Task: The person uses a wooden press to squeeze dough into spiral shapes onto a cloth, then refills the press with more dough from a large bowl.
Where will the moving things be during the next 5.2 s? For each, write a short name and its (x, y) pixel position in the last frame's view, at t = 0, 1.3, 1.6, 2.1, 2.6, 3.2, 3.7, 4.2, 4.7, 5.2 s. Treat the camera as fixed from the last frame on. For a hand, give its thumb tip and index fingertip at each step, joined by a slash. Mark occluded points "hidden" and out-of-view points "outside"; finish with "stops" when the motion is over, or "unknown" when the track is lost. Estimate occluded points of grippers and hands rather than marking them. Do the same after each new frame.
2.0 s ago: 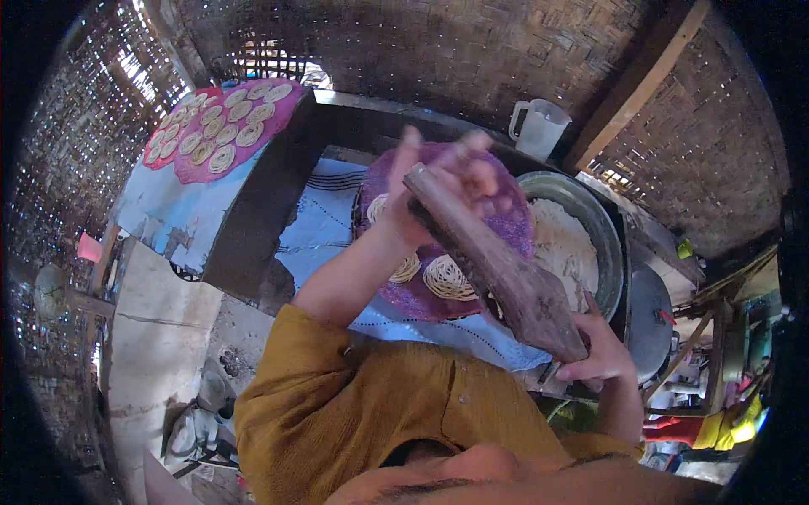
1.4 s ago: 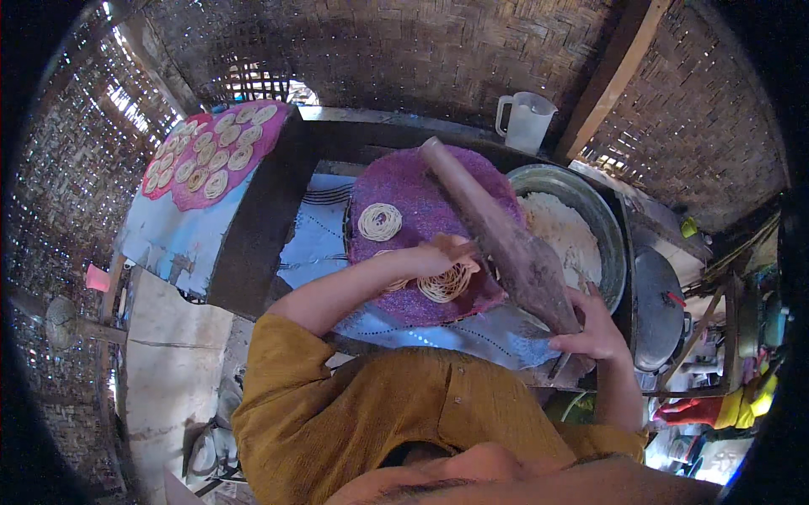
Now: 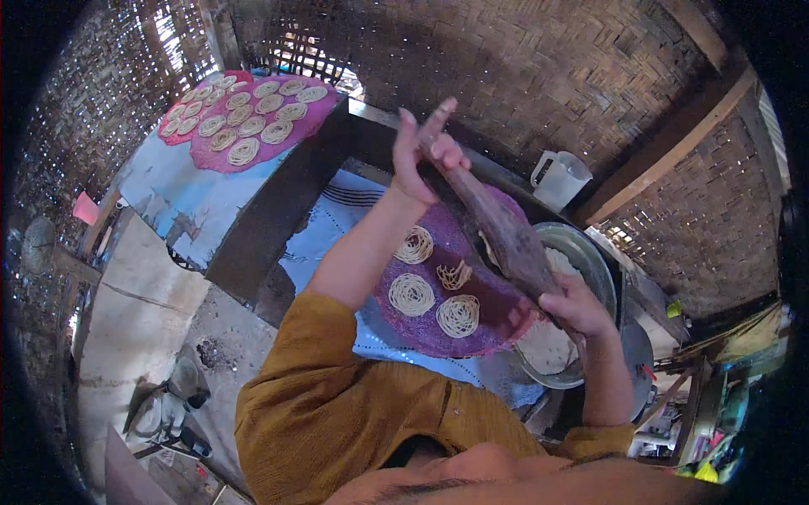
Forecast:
wooden press plunger with handles: (508, 240) (498, 266) (493, 263) (535, 258) (543, 279) (561, 276) (577, 289) (558, 300) (552, 300) (575, 287)
wooden press base with metal barrel: (484, 250) (472, 275) (469, 269) (512, 258) (519, 290) (541, 282) (556, 296) (535, 311) (530, 305) (555, 285)
round tray covered with purple cloth: (455, 268) (455, 268) (460, 266) (463, 272) stops
left hand: (397, 114)/(449, 104) (419, 143)/(473, 150) (470, 242)/(470, 257) (472, 236)/(465, 217) (480, 146)/(524, 151) (479, 126)/(535, 138) (489, 122)/(550, 142) (475, 138)/(535, 161) (543, 271)/(540, 289) (519, 275)/(512, 275)
right hand: (540, 301)/(528, 291) (528, 342)/(521, 321) (523, 337)/(520, 317) (545, 327)/(539, 311) (565, 324)/(545, 337) (581, 329)/(578, 342) (592, 345)/(588, 343) (572, 356)/(565, 349) (571, 364)/(569, 361) (580, 346)/(577, 341)

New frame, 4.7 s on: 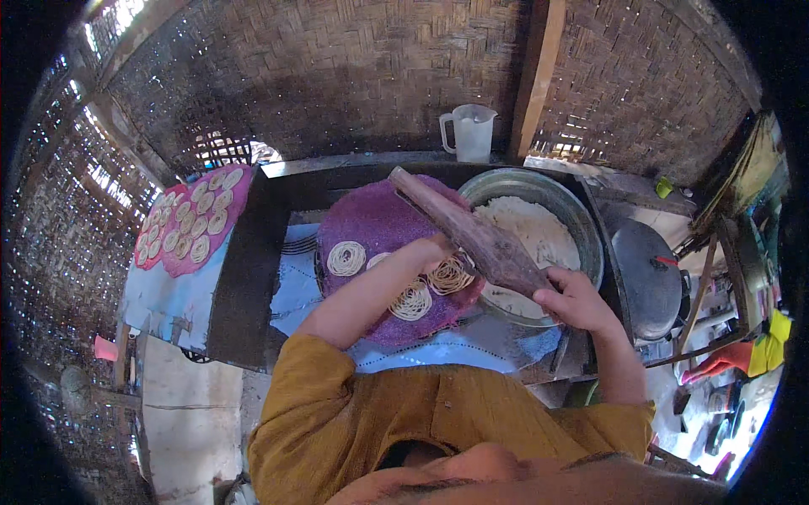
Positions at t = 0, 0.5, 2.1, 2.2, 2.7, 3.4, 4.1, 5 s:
wooden press plunger with handles: (485, 246) (508, 222) (626, 264) (557, 249) (470, 311) (455, 307) (448, 310) (515, 289)
wooden press base with metal barrel: (466, 261) (486, 230) (460, 260) (416, 238) (348, 292) (341, 296) (363, 283) (507, 257)
wooden-handled dough spatula: hidden hidden (583, 304) (577, 292) (563, 268) (525, 233) (513, 268) (584, 253)
left hand: (476, 224)/(487, 242) (460, 239)/(459, 242) (488, 246)/(499, 218) (457, 241)/(469, 202) (377, 313)/(398, 260) (376, 304)/(395, 265) (382, 278)/(397, 249) (516, 258)/(511, 236)
right hand: (536, 297)/(539, 294) (542, 275)/(543, 271) (671, 300)/(684, 295) (606, 283)/(619, 267) (584, 289)/(570, 271) (525, 236)/(526, 229) (529, 277)/(531, 271) (586, 269)/(578, 254)

